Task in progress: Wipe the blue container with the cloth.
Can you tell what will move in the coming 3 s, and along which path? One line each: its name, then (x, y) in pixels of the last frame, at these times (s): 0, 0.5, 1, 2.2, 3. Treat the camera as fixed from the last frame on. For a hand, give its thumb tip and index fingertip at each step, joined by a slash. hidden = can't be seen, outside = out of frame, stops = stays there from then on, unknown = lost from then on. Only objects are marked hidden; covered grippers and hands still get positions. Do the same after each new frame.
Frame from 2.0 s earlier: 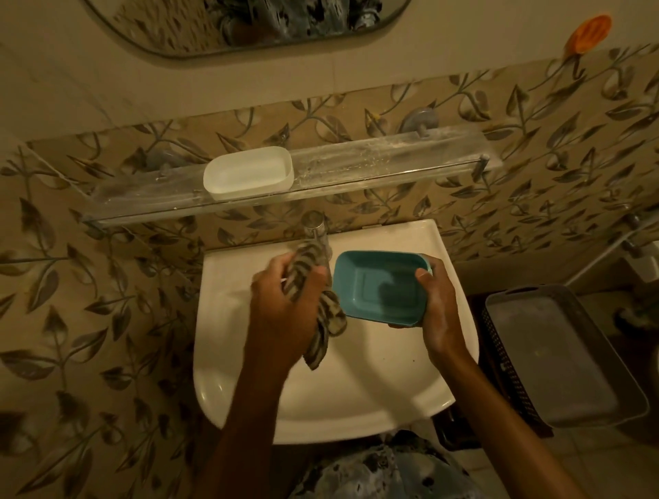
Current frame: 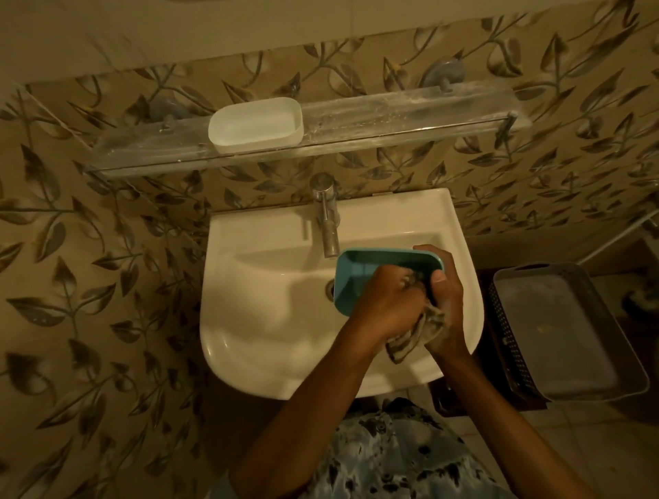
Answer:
blue plastic container: hidden hidden (401, 263) (414, 283) (409, 277)
checkered cloth: (416, 321) (421, 303) (335, 283) (344, 305) (363, 301)
left hand: (411, 279)/(417, 280) (417, 272)/(428, 266) (376, 293)/(375, 272) (408, 319)/(398, 293) (400, 319)/(395, 282)

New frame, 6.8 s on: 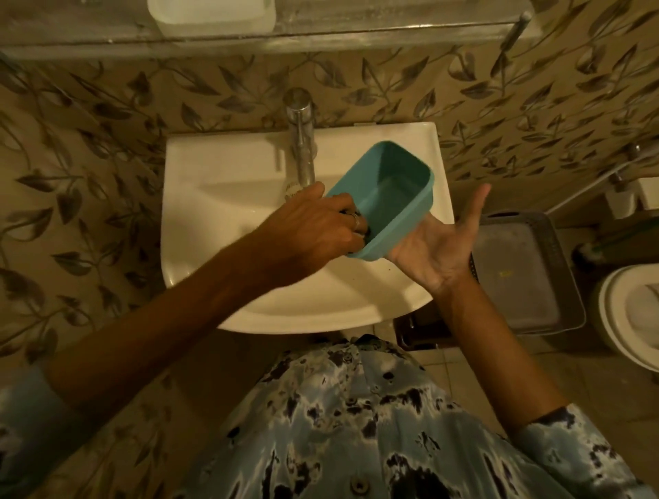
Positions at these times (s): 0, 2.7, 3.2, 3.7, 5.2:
blue plastic container: (382, 201) hidden hidden (368, 189) (389, 171)
checkered cloth: hidden (428, 228) hidden hidden (377, 253)
left hand: (331, 243)/(356, 243) (424, 241)/(447, 226) (418, 236)/(384, 205) (322, 252)/(353, 237) (396, 246)/(418, 200)

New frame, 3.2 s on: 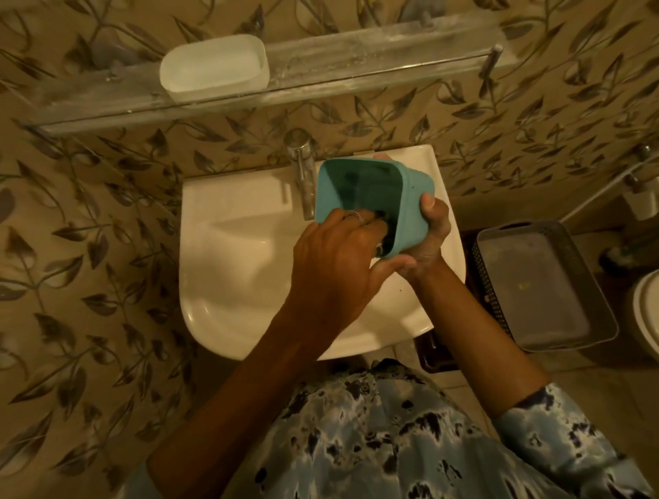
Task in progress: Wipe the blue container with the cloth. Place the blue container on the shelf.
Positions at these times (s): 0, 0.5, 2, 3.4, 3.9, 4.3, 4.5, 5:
blue plastic container: hidden (363, 217) (383, 200) (375, 214) (390, 210) (404, 203) (396, 206) (406, 221)
checkered cloth: hidden hidden (376, 279) (372, 201) (375, 253) (262, 215) (244, 203) (265, 181)
left hand: (414, 260)/(381, 232) (325, 280)/(354, 264) (394, 271)/(412, 225) (392, 240)/(391, 212) (385, 237)/(403, 218) (265, 205)/(257, 182) (251, 199)/(240, 177) (261, 210)/(274, 181)

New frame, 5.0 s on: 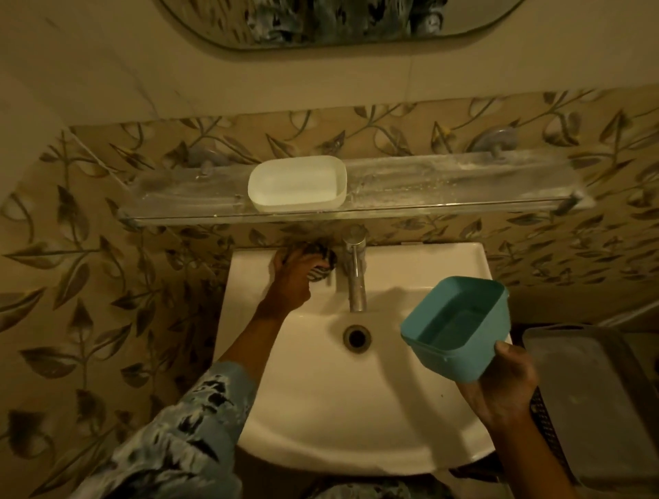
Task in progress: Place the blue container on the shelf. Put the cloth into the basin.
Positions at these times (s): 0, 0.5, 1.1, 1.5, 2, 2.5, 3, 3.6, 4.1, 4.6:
blue plastic container: (457, 327) (441, 284) (416, 140) (405, 150) (403, 163) stops
checkered cloth: (312, 261) (315, 284) (315, 284) (315, 284) (315, 284) (315, 284) (308, 265) (307, 276) (339, 321) (427, 371)
left hand: (304, 289)/(321, 263) (366, 345)/(370, 292) (367, 172)/(336, 104) (372, 176)/(353, 121) (369, 190)/(360, 150) (350, 192)/(338, 154) (298, 282)/(277, 265) (305, 282)/(296, 282) (307, 311)/(343, 314) (394, 383)/(396, 341)
right hand: (473, 337)/(450, 316) (458, 327)/(483, 261) (462, 169)/(479, 130) (442, 181)/(458, 143) (436, 193)/(448, 156) (430, 193)/(458, 147) (418, 314)/(428, 294) (394, 353)/(402, 339) (364, 366)/(362, 319) (437, 334)/(428, 328)

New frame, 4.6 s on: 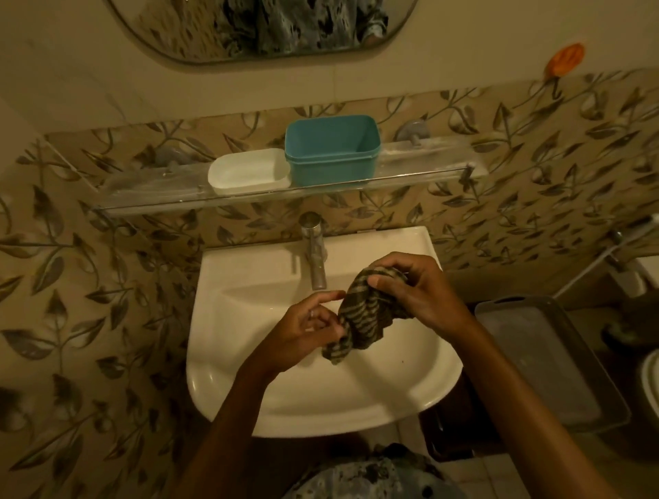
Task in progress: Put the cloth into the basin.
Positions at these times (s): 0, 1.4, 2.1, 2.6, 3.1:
checkered cloth: (367, 311) (562, 292) (590, 296) (555, 331) (532, 363)
left hand: (343, 329)/(345, 297) (527, 261)/(529, 264) (549, 285)/(540, 288) (542, 355)/(541, 356) (530, 407)/(521, 406)
right hand: (372, 279)/(365, 276) (614, 278)/(611, 296) (615, 281)/(615, 292) (596, 348)/(585, 356) (580, 414)/(569, 403)

